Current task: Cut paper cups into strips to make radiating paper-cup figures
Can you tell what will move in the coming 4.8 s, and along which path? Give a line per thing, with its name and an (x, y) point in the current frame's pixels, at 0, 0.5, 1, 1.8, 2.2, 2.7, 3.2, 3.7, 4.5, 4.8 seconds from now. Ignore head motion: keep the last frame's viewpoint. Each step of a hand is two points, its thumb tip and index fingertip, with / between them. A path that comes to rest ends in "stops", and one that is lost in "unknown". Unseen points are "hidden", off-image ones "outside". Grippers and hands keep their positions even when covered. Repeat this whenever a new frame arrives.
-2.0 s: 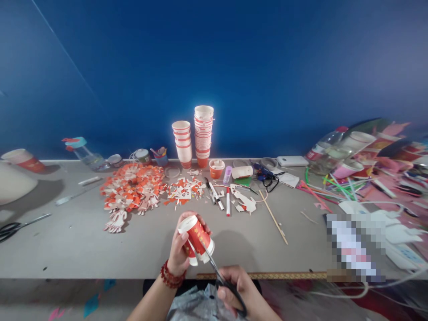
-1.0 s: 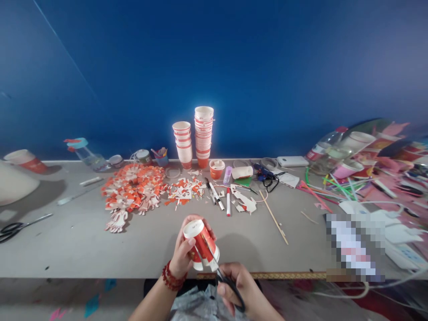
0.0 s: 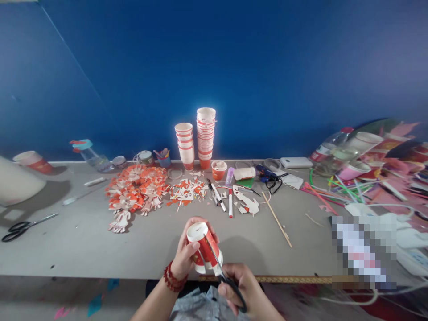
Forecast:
red and white paper cup with slits: (205, 245) (205, 239) (195, 233) (199, 235) (199, 236) (199, 237) (201, 239) (202, 240) (205, 243) (205, 243)
left hand: (198, 243)/(205, 224) (199, 232)/(199, 217) (186, 222)/(191, 210) (193, 227)/(195, 213) (193, 227)/(194, 212) (194, 228)/(196, 216) (196, 231)/(199, 218) (197, 233)/(200, 221) (203, 238)/(204, 224) (204, 238)/(204, 223)
right hand: (218, 288)/(228, 292) (208, 282)/(226, 285) (220, 307)/(231, 305) (222, 287)/(227, 297) (221, 286)/(228, 298) (221, 287)/(228, 296) (218, 288)/(227, 297) (217, 284)/(226, 295) (219, 286)/(227, 292) (219, 285)/(227, 291)

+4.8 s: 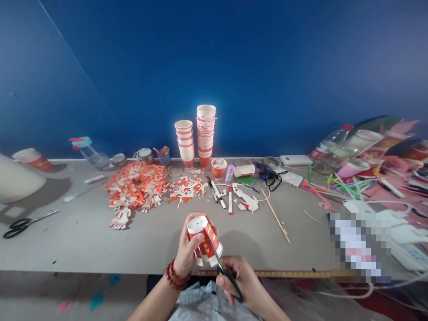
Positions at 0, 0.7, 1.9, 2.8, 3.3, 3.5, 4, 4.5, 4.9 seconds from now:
red and white paper cup with slits: (205, 239) (206, 236) (199, 233) (198, 234) (199, 234) (198, 234) (200, 236) (203, 237) (205, 238)
left hand: (203, 234)/(204, 219) (204, 233)/(200, 213) (195, 227)/(195, 209) (195, 227)/(194, 210) (195, 227)/(194, 210) (195, 227)/(194, 210) (198, 229)/(198, 212) (200, 232)/(198, 212) (203, 235)/(197, 213)
right hand: (219, 279)/(226, 285) (209, 273)/(226, 279) (221, 282)/(226, 294) (221, 283)/(226, 293) (221, 283)/(226, 292) (221, 283)/(228, 293) (218, 283)/(227, 291) (218, 278)/(226, 287) (218, 277)/(225, 285)

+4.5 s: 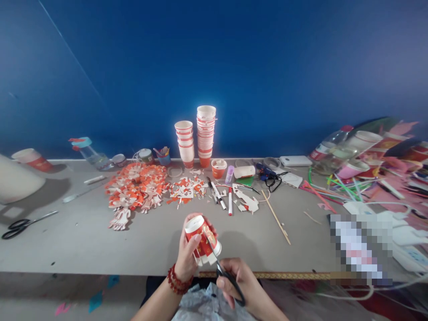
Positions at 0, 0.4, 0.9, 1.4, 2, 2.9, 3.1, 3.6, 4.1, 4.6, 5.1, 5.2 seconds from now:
red and white paper cup with slits: (203, 239) (205, 240) (205, 240) (195, 229) (199, 233) (199, 234) (200, 234) (200, 234) (203, 237) (205, 240) stops
black-handled scissors: (223, 272) (223, 270) (224, 270) (222, 281) (224, 274) (224, 274) (224, 275) (224, 275) (224, 275) (224, 273) stops
left hand: (200, 233)/(198, 214) (203, 237)/(197, 214) (203, 239)/(198, 214) (186, 220)/(188, 206) (195, 226)/(192, 208) (196, 226)/(194, 210) (196, 227)/(194, 211) (196, 228)/(192, 210) (200, 231)/(196, 213) (204, 235)/(199, 218) (207, 237)/(202, 220) (207, 237)/(202, 220)
right hand: (218, 281)/(226, 289) (218, 280)/(225, 287) (217, 277)/(225, 283) (218, 299)/(232, 295) (223, 287)/(227, 297) (223, 285)/(227, 296) (223, 285)/(227, 296) (222, 286)/(228, 292) (221, 284)/(229, 294) (219, 284)/(229, 289) (220, 281)/(227, 285) (220, 281)/(227, 286)

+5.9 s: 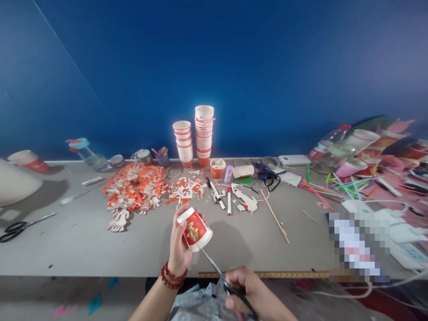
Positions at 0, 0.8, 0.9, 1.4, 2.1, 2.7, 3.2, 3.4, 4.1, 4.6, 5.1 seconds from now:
red and white paper cup with slits: (195, 229) (201, 233) (201, 233) (200, 234) (200, 234) (204, 235) (207, 238) (208, 240) (208, 238) (196, 230) (200, 234)
black-handled scissors: (225, 282) (224, 273) (224, 273) (224, 274) (224, 273) (225, 272) (225, 270) (226, 270) (225, 268) (228, 281) (225, 274)
left hand: (184, 219)/(185, 205) (197, 226)/(194, 213) (197, 226)/(194, 214) (197, 227)/(193, 214) (197, 227)/(194, 214) (200, 229)/(198, 217) (204, 231)/(200, 218) (206, 234)/(202, 220) (206, 235)/(201, 217) (189, 222)/(185, 205) (197, 227)/(192, 210)
right hand: (222, 300)/(236, 298) (222, 283)/(227, 294) (223, 283)/(227, 293) (221, 283)/(227, 294) (222, 283)/(229, 291) (221, 283)/(230, 289) (220, 279)/(228, 286) (221, 281)/(228, 286) (218, 277)/(226, 283) (225, 300)/(237, 300) (220, 284)/(228, 294)

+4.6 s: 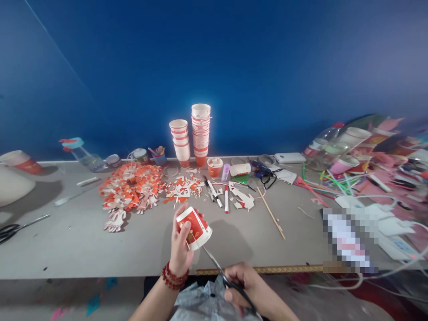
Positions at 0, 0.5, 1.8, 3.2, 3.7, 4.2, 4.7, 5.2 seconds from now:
red and white paper cup with slits: (195, 228) (199, 232) (198, 232) (207, 242) (206, 242) (197, 231) stops
black-handled scissors: (226, 278) (223, 272) (222, 271) (224, 271) (224, 268) (223, 282) (224, 275) (224, 274)
left hand: (187, 220)/(183, 204) (195, 225)/(190, 209) (194, 224)/(191, 213) (204, 235)/(201, 222) (204, 234)/(200, 218) (188, 221)/(191, 207) (194, 225)/(191, 209) (195, 227)/(191, 210)
right hand: (223, 297)/(235, 296) (218, 281)/(226, 291) (219, 280)/(227, 287) (220, 279)/(221, 285) (219, 276)/(226, 282) (223, 304)/(235, 295) (222, 287)/(226, 294) (222, 285)/(225, 292)

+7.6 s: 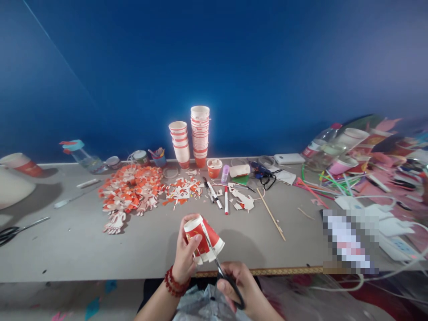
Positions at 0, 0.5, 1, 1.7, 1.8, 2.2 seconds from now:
red and white paper cup with slits: (203, 239) (205, 243) (205, 243) (193, 234) stops
black-handled scissors: (222, 273) (222, 272) (222, 271) (228, 285) (227, 283) (222, 278)
left hand: (201, 233)/(197, 220) (204, 238)/(200, 223) (205, 241)/(200, 224) (185, 225)/(186, 210) (187, 225)/(187, 210) (192, 228)/(190, 212)
right hand: (219, 283)/(223, 292) (218, 281)/(223, 287) (216, 281)/(222, 286) (230, 315)/(243, 303) (231, 312)/(240, 304) (220, 292)/(225, 293)

